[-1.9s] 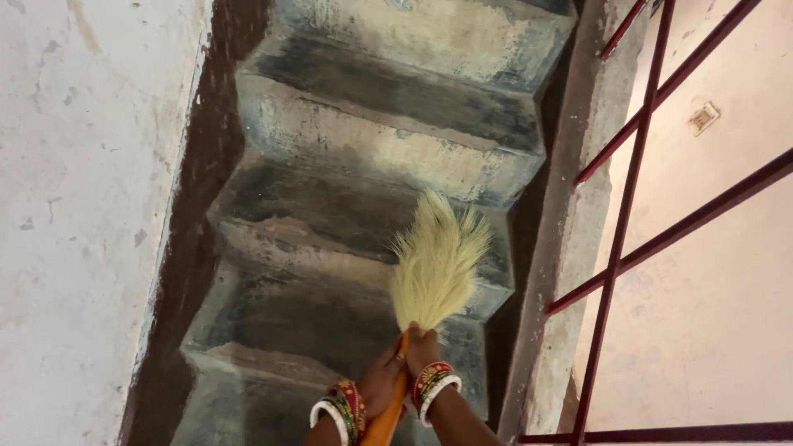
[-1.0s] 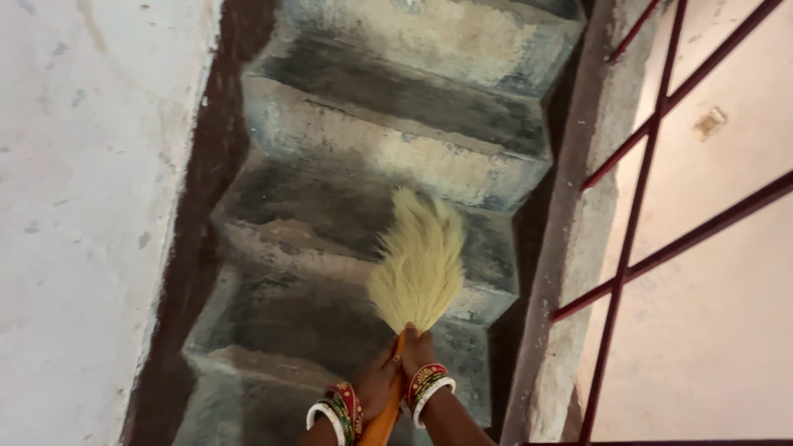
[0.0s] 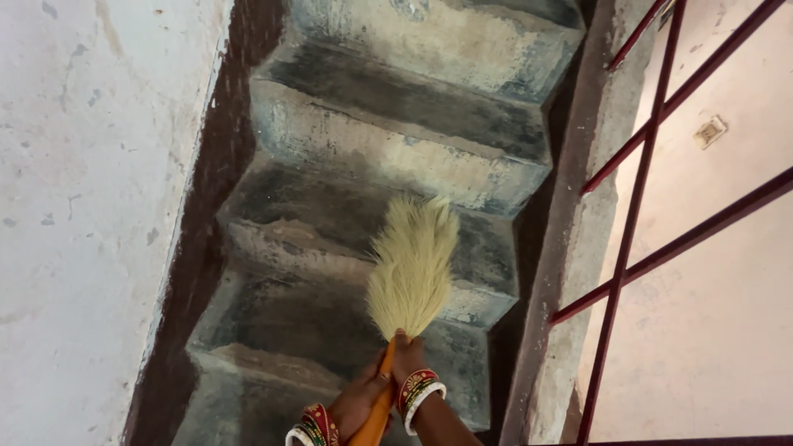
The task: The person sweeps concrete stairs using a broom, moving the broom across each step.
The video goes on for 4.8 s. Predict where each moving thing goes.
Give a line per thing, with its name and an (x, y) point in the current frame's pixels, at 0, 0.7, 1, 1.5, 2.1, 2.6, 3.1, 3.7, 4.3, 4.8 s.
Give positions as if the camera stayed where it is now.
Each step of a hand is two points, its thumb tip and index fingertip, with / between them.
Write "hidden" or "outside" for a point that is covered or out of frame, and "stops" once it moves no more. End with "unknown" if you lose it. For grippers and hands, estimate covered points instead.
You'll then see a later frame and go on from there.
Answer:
grass broom with orange handle: (400, 326) (294, 320) (319, 320) (286, 311) (285, 310) (243, 309) (275, 309) (203, 317) (297, 308) (275, 310)
left hand: (383, 374)/(391, 353) (284, 371)/(286, 347) (303, 367)/(313, 345) (270, 354)/(276, 331) (267, 360)/(272, 335) (226, 356)/(231, 331) (261, 336)/(273, 316) (196, 343)/(213, 327) (278, 330)/(295, 313) (265, 333)/(280, 317)
right hand: (402, 328)/(401, 339) (296, 319)/(304, 324) (321, 320)/(322, 326) (286, 304)/(296, 313) (285, 309)/(287, 322) (243, 304)/(255, 310) (275, 305)/(281, 311) (207, 312)/(214, 318) (295, 303)/(298, 313) (279, 307)/(276, 316)

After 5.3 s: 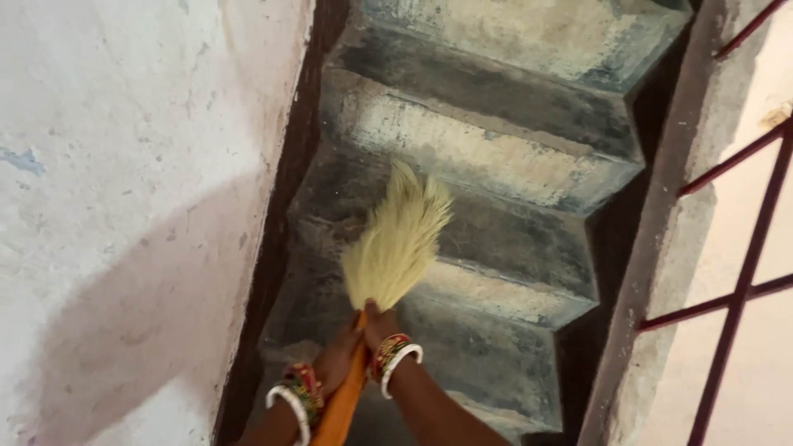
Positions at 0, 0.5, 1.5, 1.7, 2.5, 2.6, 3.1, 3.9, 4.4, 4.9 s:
grass broom with orange handle: (372, 304) (358, 308) (387, 306) (388, 306) (386, 307) (402, 310) (448, 315) (423, 309) (469, 323) (418, 304)
left hand: (357, 328)/(370, 321) (350, 310)/(365, 304) (367, 323)/(386, 321) (365, 318)/(383, 316) (368, 331)/(381, 337) (385, 334)/(399, 336) (434, 332)/(449, 327) (415, 314)/(434, 338) (453, 319)/(470, 335) (401, 302)/(422, 316)
right hand: (371, 298)/(366, 308) (360, 305)/(348, 317) (378, 306)/(383, 313) (382, 311)/(382, 323) (388, 313)/(379, 328) (405, 317)/(391, 333) (449, 325)/(431, 334) (421, 320)/(404, 331) (464, 326)/(441, 326) (417, 308)/(391, 309)

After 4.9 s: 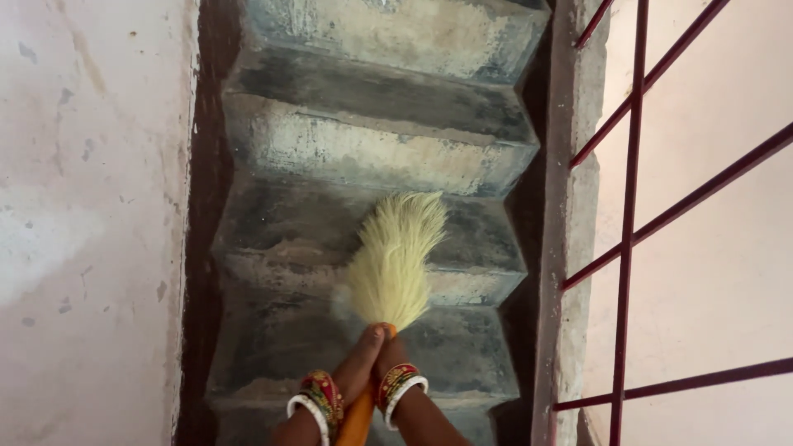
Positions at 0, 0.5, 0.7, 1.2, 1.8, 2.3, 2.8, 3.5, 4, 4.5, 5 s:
grass broom with orange handle: (387, 320) (392, 312) (394, 306) (404, 296) (490, 290) (501, 312) (499, 332) (520, 340) (479, 317) (502, 318) (528, 323)
left hand: (372, 324)/(393, 330) (381, 330)/(387, 326) (379, 361)/(375, 342) (379, 427)/(366, 383) (583, 403)/(534, 347) (504, 331)/(532, 337) (482, 323)/(500, 334) (507, 338)/(517, 346) (465, 313)/(475, 319) (497, 314)/(475, 308) (525, 337)/(492, 315)
right hand: (386, 323)/(361, 331) (391, 312)/(370, 331) (396, 303)/(377, 325) (403, 281)/(389, 293) (477, 274)/(474, 291) (506, 342)/(508, 336) (514, 365)/(511, 348) (539, 372)/(538, 353) (499, 344)/(496, 324) (521, 346)/(514, 330) (549, 347)/(540, 337)

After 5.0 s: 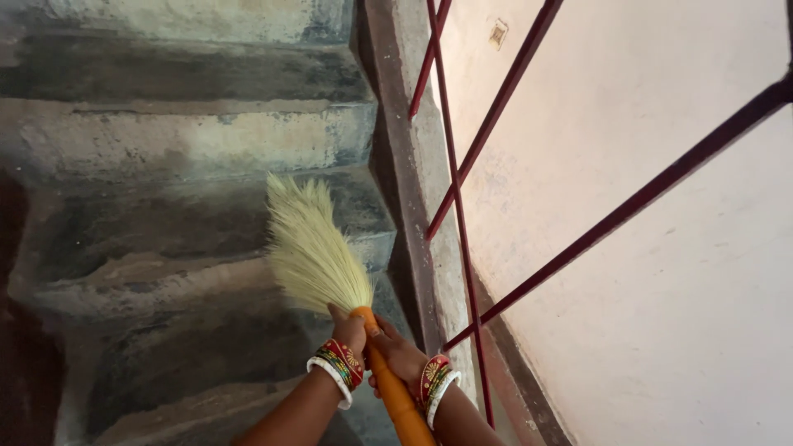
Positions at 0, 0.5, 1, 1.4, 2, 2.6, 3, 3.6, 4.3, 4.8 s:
grass broom with orange handle: (357, 306) (339, 313) (387, 326) (356, 323) (415, 343) (380, 347) (352, 351) (317, 352) (297, 341) (278, 353)
left hand: (359, 321)/(329, 307) (339, 319)/(331, 300) (388, 331)/(372, 308) (359, 328)/(343, 312) (418, 348)/(392, 326) (391, 346)/(363, 332) (359, 351)/(329, 338) (316, 355)/(296, 339) (290, 338)/(277, 330) (274, 347)/(262, 340)
right hand: (369, 329)/(368, 318) (345, 348)/(348, 321) (381, 351)/(396, 327) (357, 354)/(371, 326) (410, 384)/(419, 347) (377, 383)/(395, 345) (359, 396)/(369, 352) (321, 416)/(318, 368) (291, 378)/(305, 345) (275, 392)/(291, 356)

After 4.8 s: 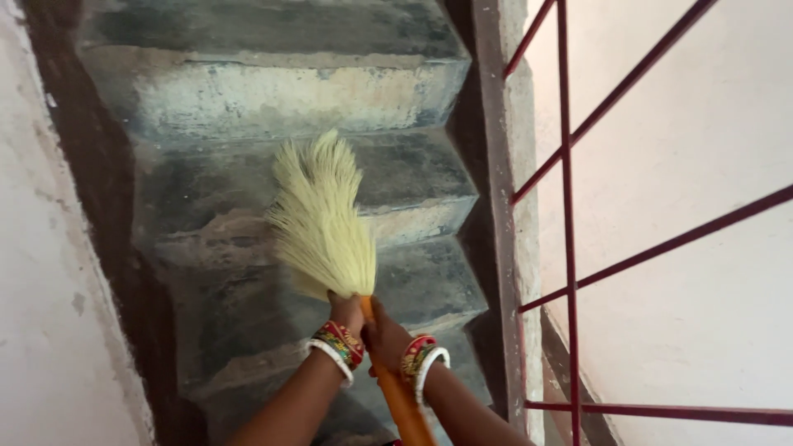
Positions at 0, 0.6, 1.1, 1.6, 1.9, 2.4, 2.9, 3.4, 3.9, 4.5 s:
grass broom with orange handle: (361, 292) (330, 288) (309, 291) (336, 277) (371, 276) (387, 274) (337, 294) (344, 296) (345, 303) (366, 301)
left hand: (356, 287)/(342, 281) (323, 288)/(311, 276) (302, 294)/(293, 287) (331, 282)/(314, 277) (367, 282)/(349, 271) (393, 282)/(382, 263) (340, 304)/(333, 286) (352, 312)/(350, 292) (349, 320)/(346, 310) (367, 307)/(364, 294)
right hand: (365, 325)/(374, 296) (338, 323)/(349, 293) (321, 320)/(322, 289) (353, 303)/(347, 271) (393, 322)/(376, 285) (408, 313)/(394, 278) (352, 315)/(352, 287) (354, 321)/(361, 295) (361, 338)/(367, 310) (376, 334)/(380, 299)

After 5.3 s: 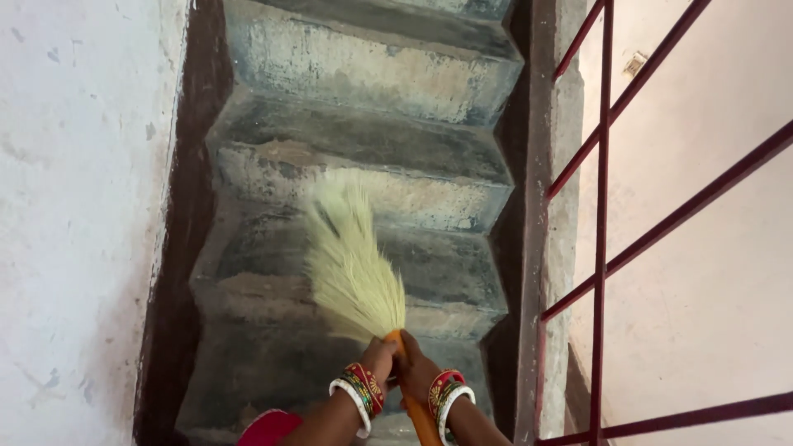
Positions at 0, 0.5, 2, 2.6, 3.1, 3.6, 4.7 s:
grass broom with orange handle: (388, 327) (396, 334) (345, 213) (359, 231) (339, 231) (353, 242) (298, 245)
left hand: (394, 342)/(397, 336) (417, 378)/(388, 355) (343, 252)/(339, 213) (335, 272)/(341, 250) (320, 286)/(324, 262) (339, 288)/(336, 260) (283, 284)/(289, 260)
right hand: (397, 360)/(403, 331) (423, 384)/(423, 345) (337, 211)/(333, 216) (350, 222)/(358, 225) (330, 230)/(339, 226) (346, 233)/(354, 229) (289, 241)/(315, 229)

